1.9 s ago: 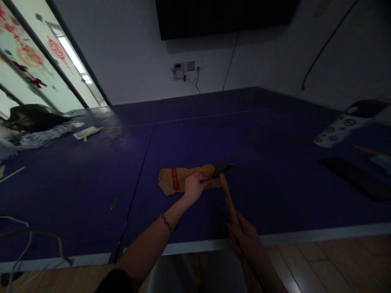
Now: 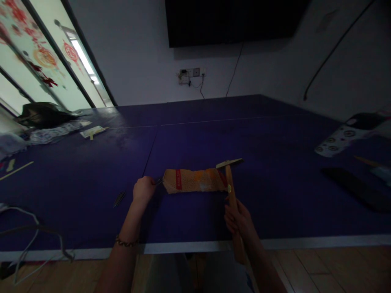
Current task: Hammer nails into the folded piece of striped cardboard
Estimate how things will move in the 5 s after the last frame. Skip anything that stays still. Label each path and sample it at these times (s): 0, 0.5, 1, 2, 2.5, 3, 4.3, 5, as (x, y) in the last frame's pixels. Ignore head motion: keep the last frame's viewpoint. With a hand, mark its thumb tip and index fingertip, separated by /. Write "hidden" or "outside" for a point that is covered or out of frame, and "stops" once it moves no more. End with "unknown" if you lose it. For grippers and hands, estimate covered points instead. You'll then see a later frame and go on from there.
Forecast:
hammer with wooden handle: (232, 197) (233, 197) (232, 196) (231, 197) (233, 197) (230, 199) (123, 236) (133, 235)
thin metal nail: hidden hidden hidden hidden hidden (190, 196) (124, 243) (139, 246)
right hand: (225, 204)/(226, 202) (225, 205)/(226, 202) (224, 205)/(226, 202) (224, 206)/(226, 204) (225, 206)/(227, 203) (222, 212)/(222, 205) (175, 195)/(172, 179) (180, 179)/(178, 174)

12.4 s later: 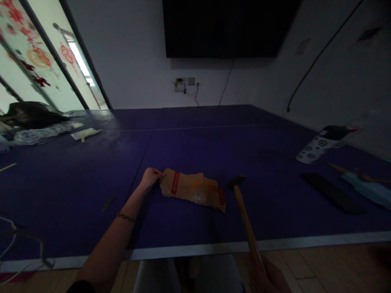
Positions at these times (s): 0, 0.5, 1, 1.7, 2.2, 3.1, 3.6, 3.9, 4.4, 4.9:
hammer with wooden handle: hidden hidden (262, 213) (256, 201) (254, 199) (257, 207) stops
red-striped cardboard piece: (193, 189) (175, 172) (190, 200) (185, 223) (185, 222) (183, 224) (201, 229) (211, 220) (215, 176) (192, 192)
small plain cardboard piece: hidden (174, 176) (174, 176) (174, 176) (173, 178) (178, 181) (195, 192) (203, 191) (196, 205) (196, 205)
left hand: (166, 176)/(163, 178) (151, 164)/(148, 166) (158, 188)/(158, 191) (142, 209)/(147, 207) (172, 176)/(167, 172) (176, 182)/(173, 179) (194, 193)/(192, 188) (199, 188)/(197, 189) (160, 149)/(164, 153) (192, 198)/(197, 195)

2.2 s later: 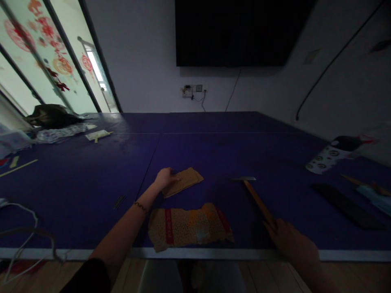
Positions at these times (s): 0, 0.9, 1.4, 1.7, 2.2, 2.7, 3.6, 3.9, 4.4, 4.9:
hammer with wooden handle: (261, 207) (265, 215) stops
red-striped cardboard piece: (191, 226) (188, 228) (206, 233) (217, 225) (222, 181) (198, 196) (200, 197) (200, 197) (196, 197) (193, 197)
small plain cardboard piece: (181, 181) (185, 184) (202, 196) (210, 195) (206, 206) (206, 206) (206, 206) hidden hidden hidden
left hand: (179, 179)/(173, 175) (182, 185)/(179, 182) (200, 197)/(197, 192) (205, 193)/(203, 194) (169, 152)/(173, 157) (199, 202)/(204, 199) (199, 205)/(203, 202) (199, 205)/(204, 201) (196, 202)/(199, 200) (197, 202)/(199, 201)
right hand: (266, 224)/(273, 233) (221, 227)/(228, 219) (245, 241)/(239, 230) (258, 232)/(251, 228) (252, 203)/(248, 203) (223, 193)/(225, 194) (225, 199)/(230, 200) (215, 196)/(211, 186) (212, 197)/(204, 188) (215, 204)/(209, 196)

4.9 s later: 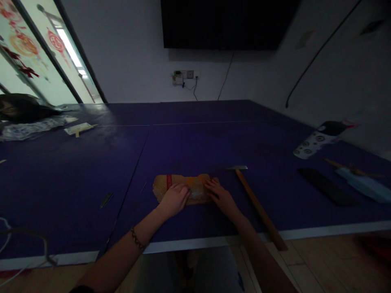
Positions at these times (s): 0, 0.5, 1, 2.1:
left hand: (189, 194)/(191, 192) (210, 186)/(212, 187) (211, 194)/(211, 195) (209, 194)/(211, 194)

